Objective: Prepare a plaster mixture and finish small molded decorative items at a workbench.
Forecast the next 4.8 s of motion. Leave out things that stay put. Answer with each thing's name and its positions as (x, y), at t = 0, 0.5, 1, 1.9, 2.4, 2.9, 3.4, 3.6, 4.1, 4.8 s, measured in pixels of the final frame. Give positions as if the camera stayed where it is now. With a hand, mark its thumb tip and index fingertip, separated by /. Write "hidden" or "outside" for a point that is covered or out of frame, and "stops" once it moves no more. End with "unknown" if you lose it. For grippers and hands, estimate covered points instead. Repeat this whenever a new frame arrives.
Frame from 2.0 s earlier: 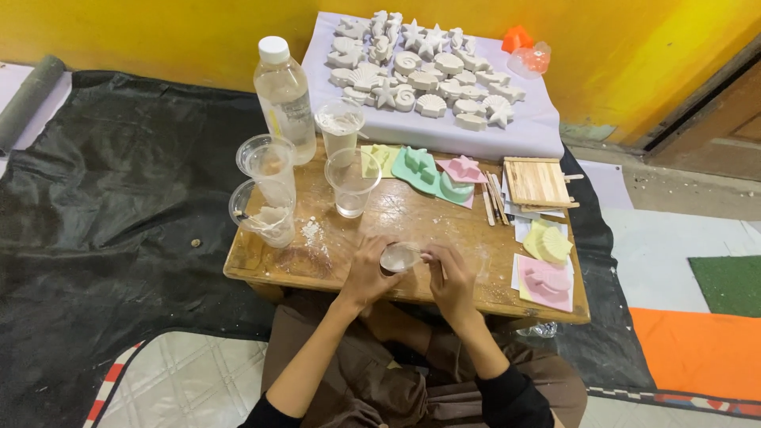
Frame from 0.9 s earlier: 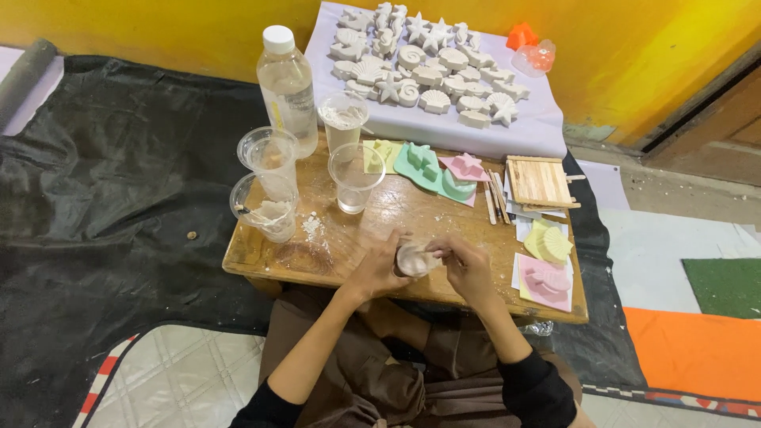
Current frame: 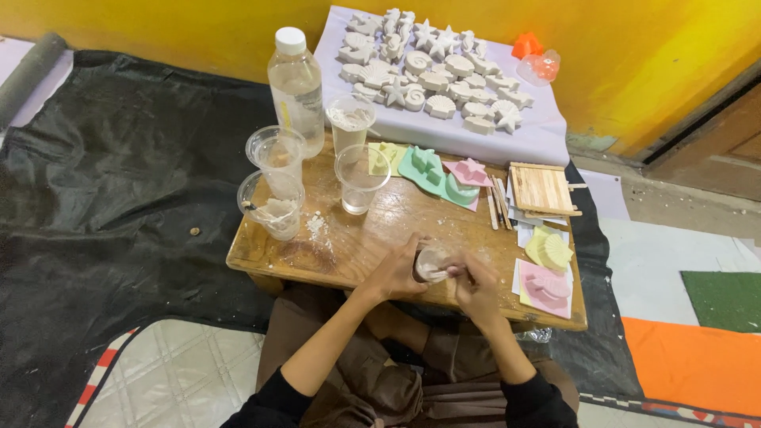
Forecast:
wooden stirring stick: (442, 272) (450, 260) (458, 254) (465, 248) (463, 245) (461, 245) (448, 264) stops
clear plastic cup of water: (360, 178) (360, 178) (362, 174) (406, 214) (408, 215) (407, 214) (403, 206) (363, 175) (321, 167) (329, 165)
left hand: (429, 290)/(431, 240) (435, 290)/(435, 238) (377, 193)/(352, 156) (396, 239)/(426, 208) (395, 240)/(433, 204) (403, 242)/(435, 203) (406, 227)/(417, 185) (384, 193)/(356, 150) (348, 173)/(308, 145) (359, 177)/(317, 144)
right hand: (452, 258)/(442, 266) (466, 252)/(456, 259) (472, 252)/(465, 253) (462, 247)/(461, 247) (468, 237)/(460, 236) (465, 237)/(456, 236) (445, 186)/(435, 199) (390, 148)/(386, 157) (343, 146)/(355, 121) (353, 118)/(350, 124)

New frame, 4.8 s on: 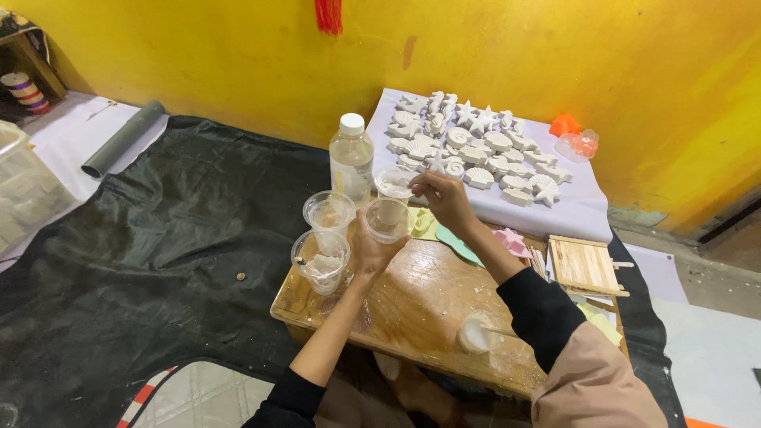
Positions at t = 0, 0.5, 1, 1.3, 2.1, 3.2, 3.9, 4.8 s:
wooden stirring stick: (498, 332) (498, 332) (498, 332) (498, 332) (498, 332) (498, 332) (498, 332) (524, 350)
clear plastic spoon: (408, 185) (416, 186) (424, 183) (425, 182) (489, 216) (512, 338) (422, 183) hidden
left hand: (413, 235)/(377, 203) (422, 232)/(384, 201) (420, 230)/(381, 199) (413, 244)/(368, 211) (491, 362)/(480, 304) (480, 357)/(472, 295) (498, 365)/(479, 313) (491, 374)/(483, 325)
right hand: (413, 183)/(409, 188) (441, 162)/(433, 176) (442, 166)/(435, 175) (445, 168)/(438, 175) (540, 209)/(540, 214) (543, 340)/(531, 350) (439, 168)/(432, 173) (514, 355)/(508, 345)

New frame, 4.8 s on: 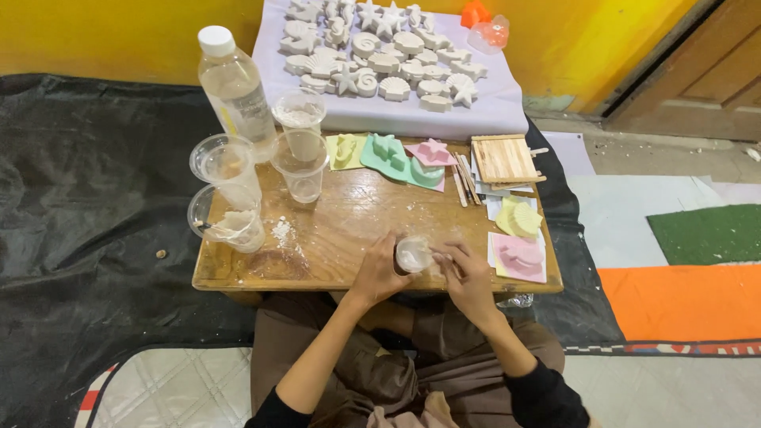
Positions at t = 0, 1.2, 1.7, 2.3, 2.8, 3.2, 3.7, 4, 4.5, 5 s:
wooden stirring stick: (435, 252) (431, 244) (429, 247) (430, 253) (429, 255) (419, 254) (419, 251) (433, 243) (432, 246) (419, 246)
right hand: (437, 257)/(430, 249) (441, 233)/(433, 243) (442, 239)/(430, 245) (437, 245)/(428, 254) (435, 245)/(424, 255) (424, 243)/(419, 255) (425, 243)/(414, 252) (442, 232)/(430, 240) (441, 234)/(432, 246) (428, 233)/(422, 241)

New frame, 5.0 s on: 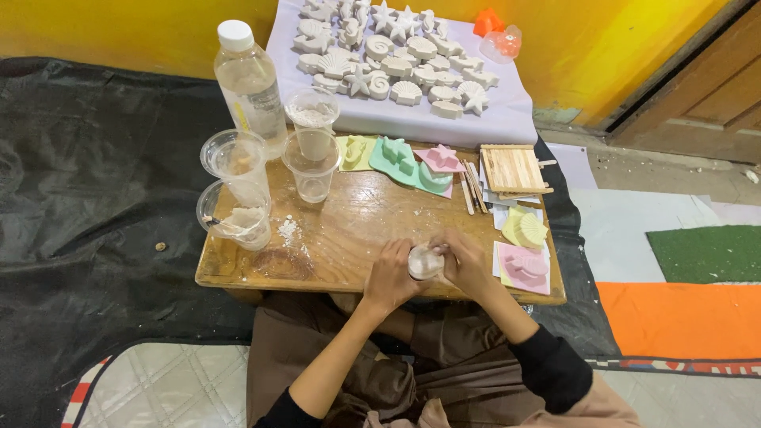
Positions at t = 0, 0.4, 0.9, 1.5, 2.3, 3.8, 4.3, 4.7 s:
right hand: (437, 239)/(431, 248) (439, 252)/(441, 264) (440, 253)/(443, 261) (441, 256)/(443, 265) (457, 239)/(453, 248) (433, 247)/(427, 250) (438, 250)/(434, 246) (431, 253)/(423, 259)

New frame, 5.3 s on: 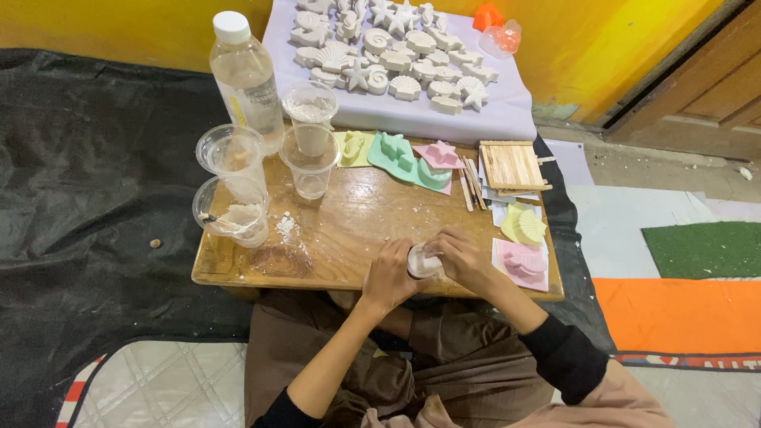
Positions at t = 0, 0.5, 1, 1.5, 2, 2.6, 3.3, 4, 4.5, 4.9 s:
wooden stirring stick: (429, 254) (441, 246) (437, 251) (430, 249) (433, 249) (436, 255) (440, 264) (432, 258) (437, 256) (451, 259)
right hand: (431, 246)/(427, 255) (440, 250)/(446, 257) (450, 245)/(437, 252) (426, 240)/(420, 252) (427, 242)/(425, 251) (443, 242)/(440, 252) (435, 258)/(436, 269) (427, 253)/(427, 258) (433, 251)/(432, 261) (446, 256)/(448, 265)

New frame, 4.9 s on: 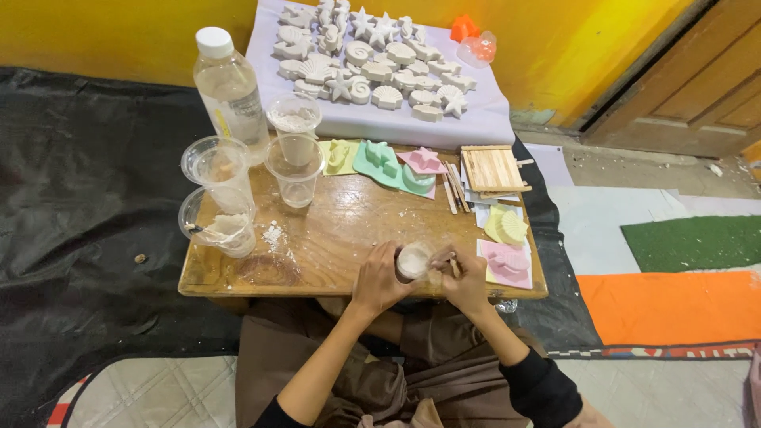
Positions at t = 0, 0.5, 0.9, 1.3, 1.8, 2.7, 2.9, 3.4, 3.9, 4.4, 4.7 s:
wooden stirring stick: (438, 260) (430, 248) (437, 243) (432, 240) (433, 253) (431, 259) (424, 258) (436, 254) (442, 244) (441, 250) (436, 252)
right hand: (432, 257)/(434, 266) (441, 242)/(437, 250) (442, 236)/(443, 244) (431, 234)/(432, 240) (435, 244)/(441, 253) (430, 250)/(435, 262) (417, 252)/(421, 263) (440, 244)/(435, 258) (459, 235)/(464, 246) (454, 242)/(457, 250) (448, 245)/(445, 237)

